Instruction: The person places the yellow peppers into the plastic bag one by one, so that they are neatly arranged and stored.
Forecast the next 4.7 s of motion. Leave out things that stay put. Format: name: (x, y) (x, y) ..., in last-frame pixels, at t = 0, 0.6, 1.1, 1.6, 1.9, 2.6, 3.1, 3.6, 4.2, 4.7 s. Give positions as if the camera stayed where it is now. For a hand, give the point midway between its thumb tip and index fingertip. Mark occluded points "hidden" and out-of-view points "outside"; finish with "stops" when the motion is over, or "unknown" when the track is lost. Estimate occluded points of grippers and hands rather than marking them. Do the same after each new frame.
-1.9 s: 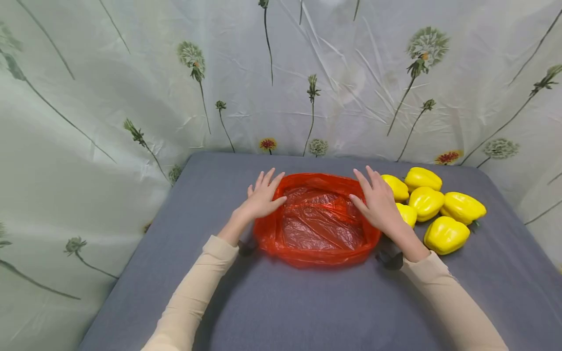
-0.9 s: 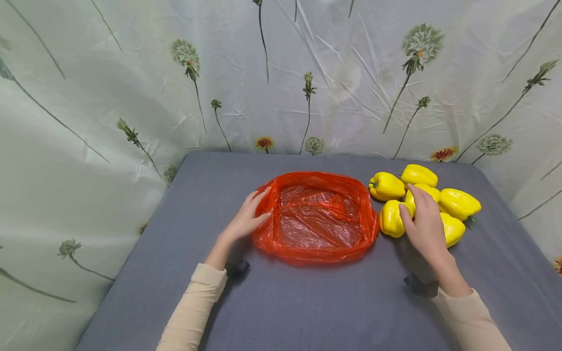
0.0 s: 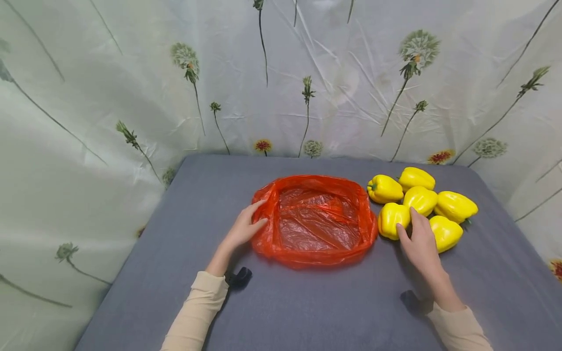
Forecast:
yellow bell pepper: (393, 220) (392, 222) (392, 223) (391, 225) (393, 223) (379, 202) (358, 200) (340, 198) (313, 199) (302, 197)
right hand: (406, 216) (399, 217) (398, 217) (395, 219) (395, 216) (384, 200) (364, 196) (346, 194) (317, 193) (305, 191)

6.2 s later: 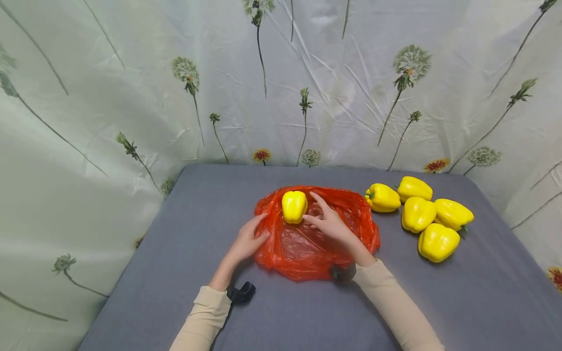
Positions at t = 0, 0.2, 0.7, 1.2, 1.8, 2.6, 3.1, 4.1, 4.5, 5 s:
yellow bell pepper: (438, 243) (438, 243) (438, 243) (438, 243) (438, 243) (438, 243) (438, 244) (433, 243) (434, 242) (428, 234)
right hand: (305, 205) (313, 204) (340, 203) (373, 213) (412, 217) (457, 231) (453, 237) (445, 238) (445, 237) (438, 231)

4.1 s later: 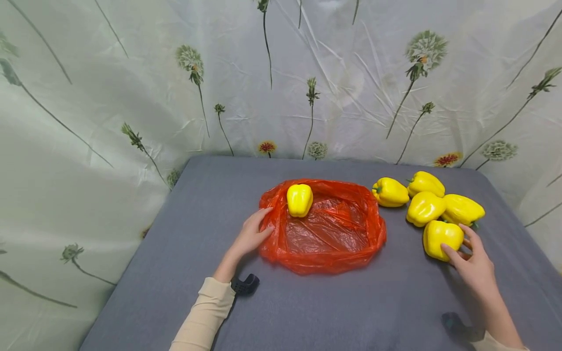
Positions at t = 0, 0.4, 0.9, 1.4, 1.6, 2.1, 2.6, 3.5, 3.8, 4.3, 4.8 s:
yellow bell pepper: (443, 240) (443, 238) (438, 231) (422, 224) (414, 221) (396, 210) (375, 202) (339, 205) (334, 204) (328, 202) (326, 202)
right hand: (455, 234) (454, 234) (448, 228) (433, 220) (425, 216) (406, 206) (384, 197) (345, 198) (340, 196) (333, 196) (331, 195)

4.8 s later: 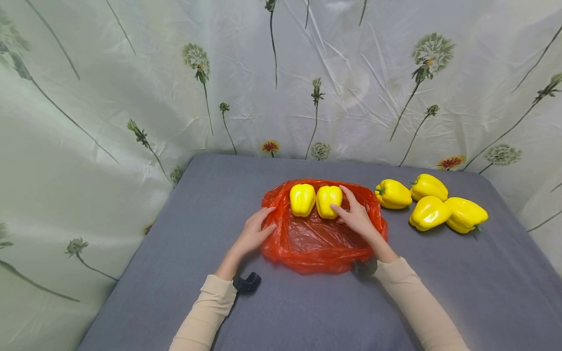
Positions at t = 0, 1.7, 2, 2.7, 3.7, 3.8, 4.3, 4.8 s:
right hand: (334, 195) (371, 197) (390, 198) (434, 200) (451, 212) (449, 213) (441, 210) (435, 208)

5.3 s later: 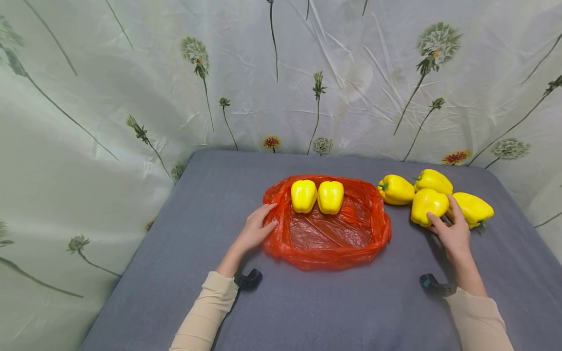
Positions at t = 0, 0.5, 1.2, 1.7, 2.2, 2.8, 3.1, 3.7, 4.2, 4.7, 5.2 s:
yellow bell pepper: (429, 208) (428, 202) (408, 198) (393, 199) (371, 203) (358, 207) (357, 205) stops
right hand: (440, 203) (441, 199) (420, 196) (403, 196) (380, 198) (365, 202) (365, 199) (364, 202) (366, 201) (379, 195) (403, 180)

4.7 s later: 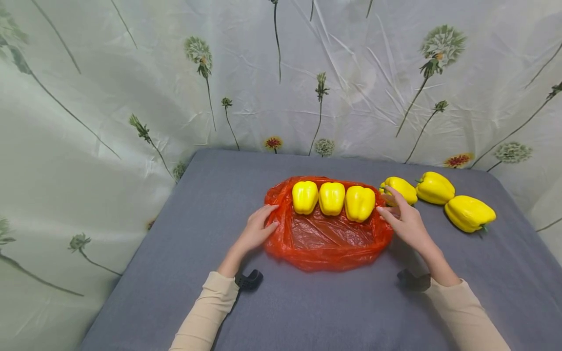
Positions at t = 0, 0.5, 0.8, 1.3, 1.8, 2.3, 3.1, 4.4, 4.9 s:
yellow bell pepper: (400, 191) (400, 191) (400, 191) (397, 192) (399, 194) (400, 197) (405, 202) (414, 196) (404, 196)
right hand: (381, 198) (405, 183) (411, 179) (406, 179) (403, 185) (398, 191) (411, 197) (419, 192) (412, 191)

